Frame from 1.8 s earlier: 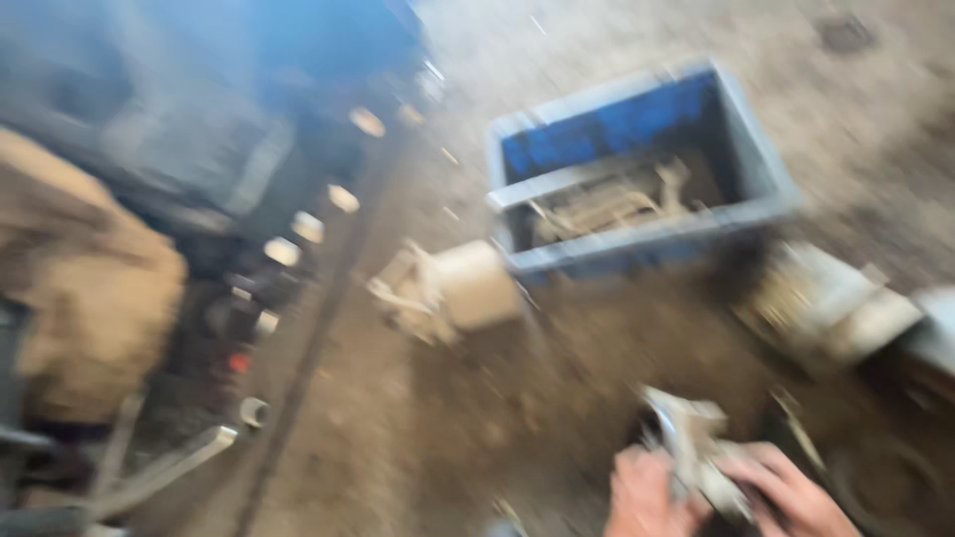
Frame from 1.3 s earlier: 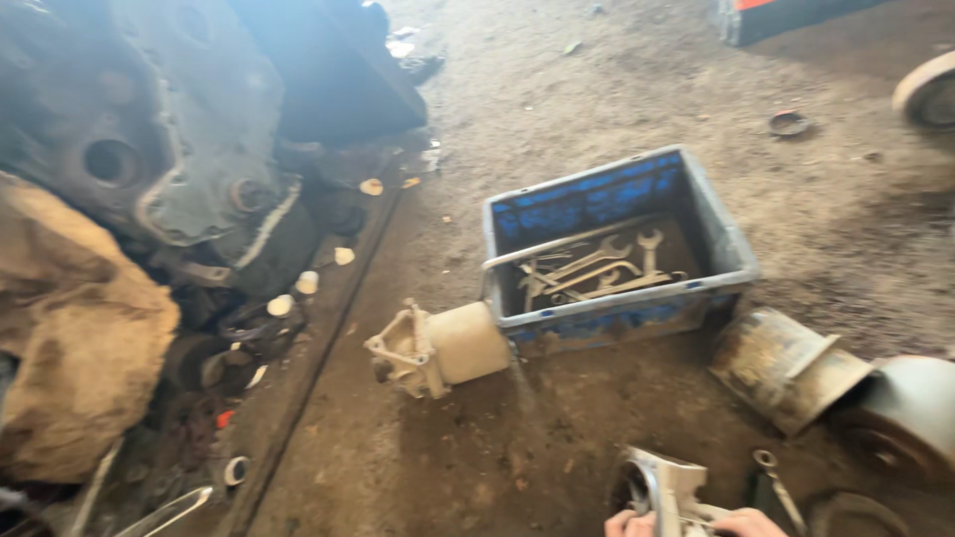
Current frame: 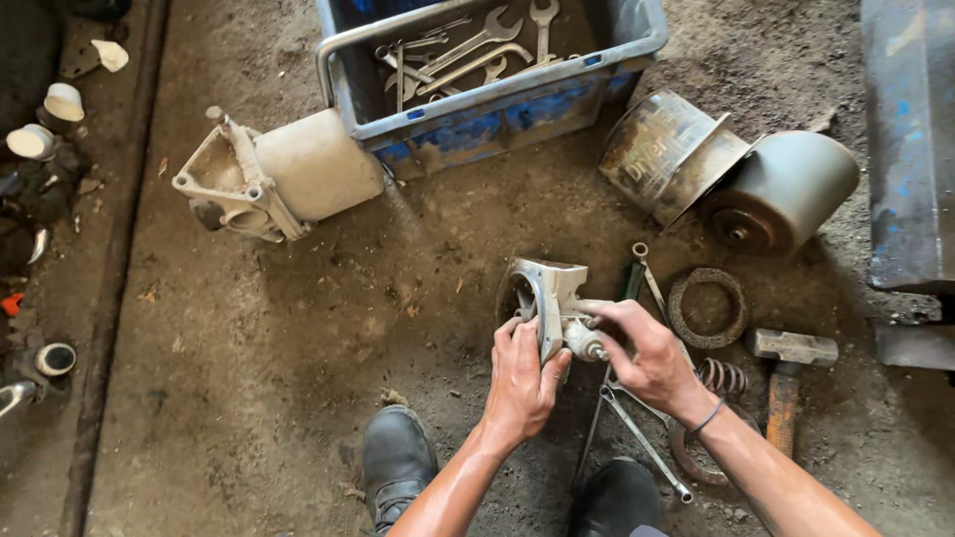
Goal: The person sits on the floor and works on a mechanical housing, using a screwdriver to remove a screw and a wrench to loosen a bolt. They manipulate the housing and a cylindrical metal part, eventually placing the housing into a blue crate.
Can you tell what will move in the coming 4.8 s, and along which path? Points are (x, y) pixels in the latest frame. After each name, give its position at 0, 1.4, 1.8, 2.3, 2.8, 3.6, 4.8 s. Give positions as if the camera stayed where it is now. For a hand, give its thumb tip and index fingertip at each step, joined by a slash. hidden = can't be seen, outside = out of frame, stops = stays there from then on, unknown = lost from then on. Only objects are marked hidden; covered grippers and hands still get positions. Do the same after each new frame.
right hand: (604, 338)/(593, 313) (599, 340)/(586, 317) (598, 335)/(588, 316) (604, 334)/(586, 319) (601, 338)/(588, 316) (601, 335)/(585, 320) (584, 363)/(593, 348)

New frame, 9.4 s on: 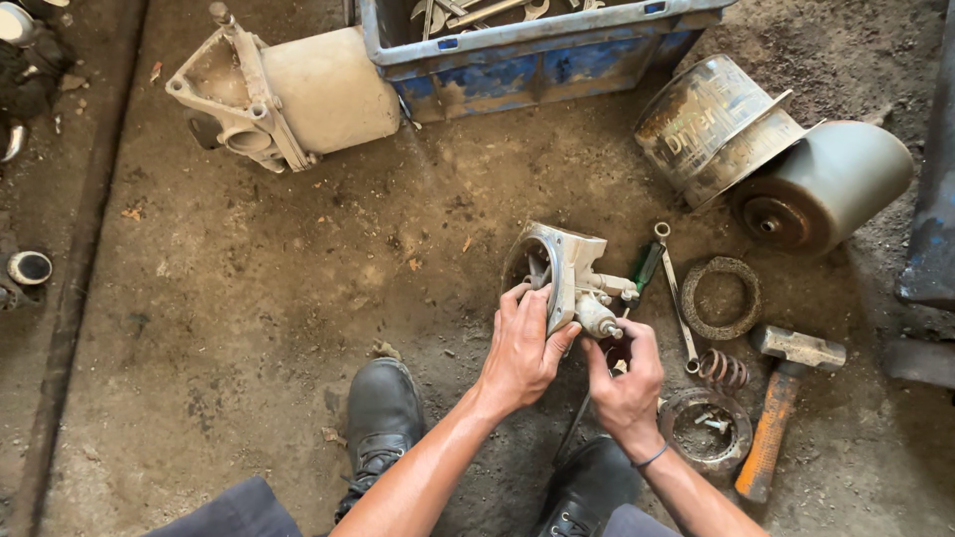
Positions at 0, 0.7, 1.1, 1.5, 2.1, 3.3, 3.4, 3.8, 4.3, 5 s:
open metal dryer canister: (715, 128) (715, 128) (715, 128) (715, 128) (715, 128) (715, 128) (715, 128) (715, 128) (687, 165) (834, 359)
thin flange ring with bolt holes: (737, 139) (737, 139) (737, 139) (737, 139) (737, 139) (737, 139) (737, 139) (737, 139) (674, 168) (674, 212)
small silver screw: hidden (627, 330) (602, 301) (601, 299) (599, 299) (624, 302) (669, 298) hidden hidden hidden
right hand: (591, 340)/(613, 323) (627, 331)/(630, 311) (612, 311)/(611, 292) (617, 312)/(611, 292) (614, 313)/(608, 291) (645, 309)/(631, 299) (689, 299)/(678, 298) (736, 185)/(736, 212) (708, 163)/(720, 178) (794, 393)/(829, 409)

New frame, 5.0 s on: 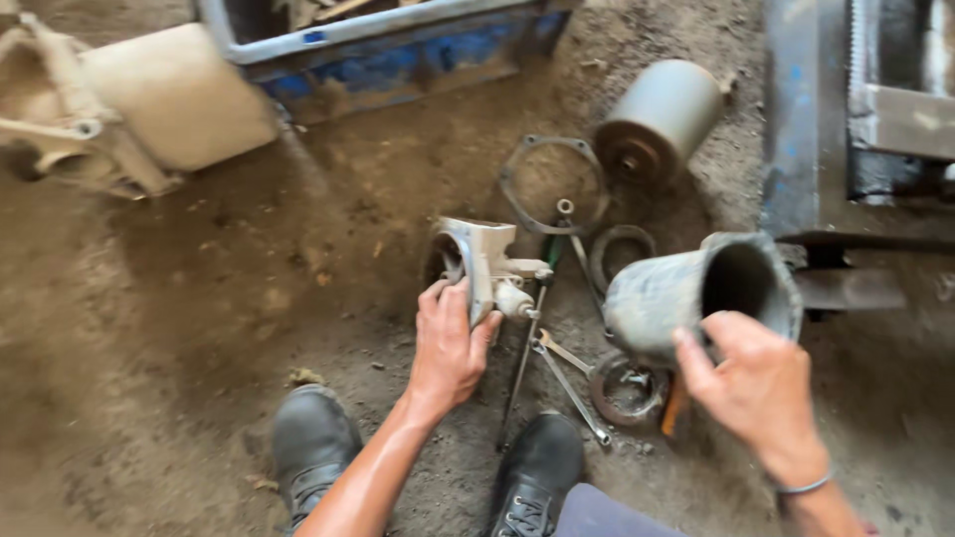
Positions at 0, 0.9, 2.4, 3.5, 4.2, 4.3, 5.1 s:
cast aluminium valve housing: (477, 268) (489, 274) (510, 259) stops
open metal dryer canister: (701, 301) (611, 376) stops
rusty thick metal ring: (628, 388) hidden (723, 417) hidden hidden hidden hidden
rusty coil spring: (628, 319) (628, 319) (628, 319) (612, 393) hidden hidden hidden
left hand: (496, 321)/(474, 278) (572, 352)/(566, 319) (560, 351)/(558, 324) stops
right hand: (678, 334)/(705, 341) (555, 449)/(581, 424) (750, 426)/(757, 394) (740, 389)/(761, 342) (664, 384)/(671, 358) (663, 381)/(666, 360) (691, 384)/(696, 378)

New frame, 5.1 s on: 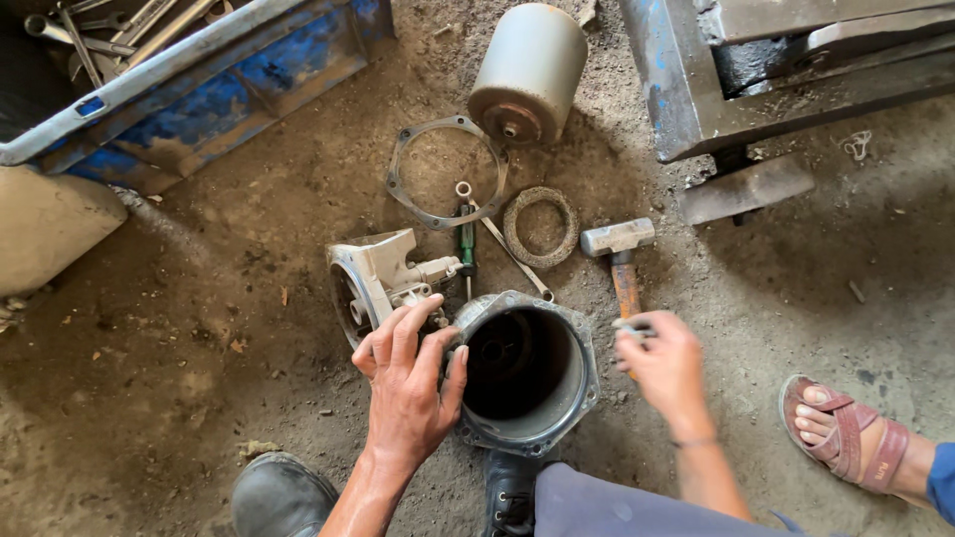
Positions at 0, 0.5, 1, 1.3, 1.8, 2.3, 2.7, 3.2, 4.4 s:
cast aluminium valve housing: (380, 280) (382, 282) (377, 278) (380, 278) (382, 281) (382, 278) (381, 278) (383, 309) (366, 333)
open metal dryer canister: (518, 370) (519, 376) (518, 367) (521, 367) (738, 333) (742, 321) (711, 320) (683, 329) (683, 329)
left hand: (464, 354)/(453, 331) (464, 355)/(454, 332) (463, 352)/(452, 331) (464, 351)/(453, 330) (464, 359)/(448, 334) (465, 357)/(449, 336) (465, 353)/(451, 336) (372, 338)/(346, 311) (372, 306)/(363, 278)
right hand: (619, 333)/(624, 325) (578, 328)/(580, 308) (625, 334)/(620, 319) (571, 344)/(578, 316) (762, 362)/(779, 393) (757, 359)/(747, 361) (741, 348)/(735, 343) (716, 347)/(734, 336) (399, 366)/(403, 315)

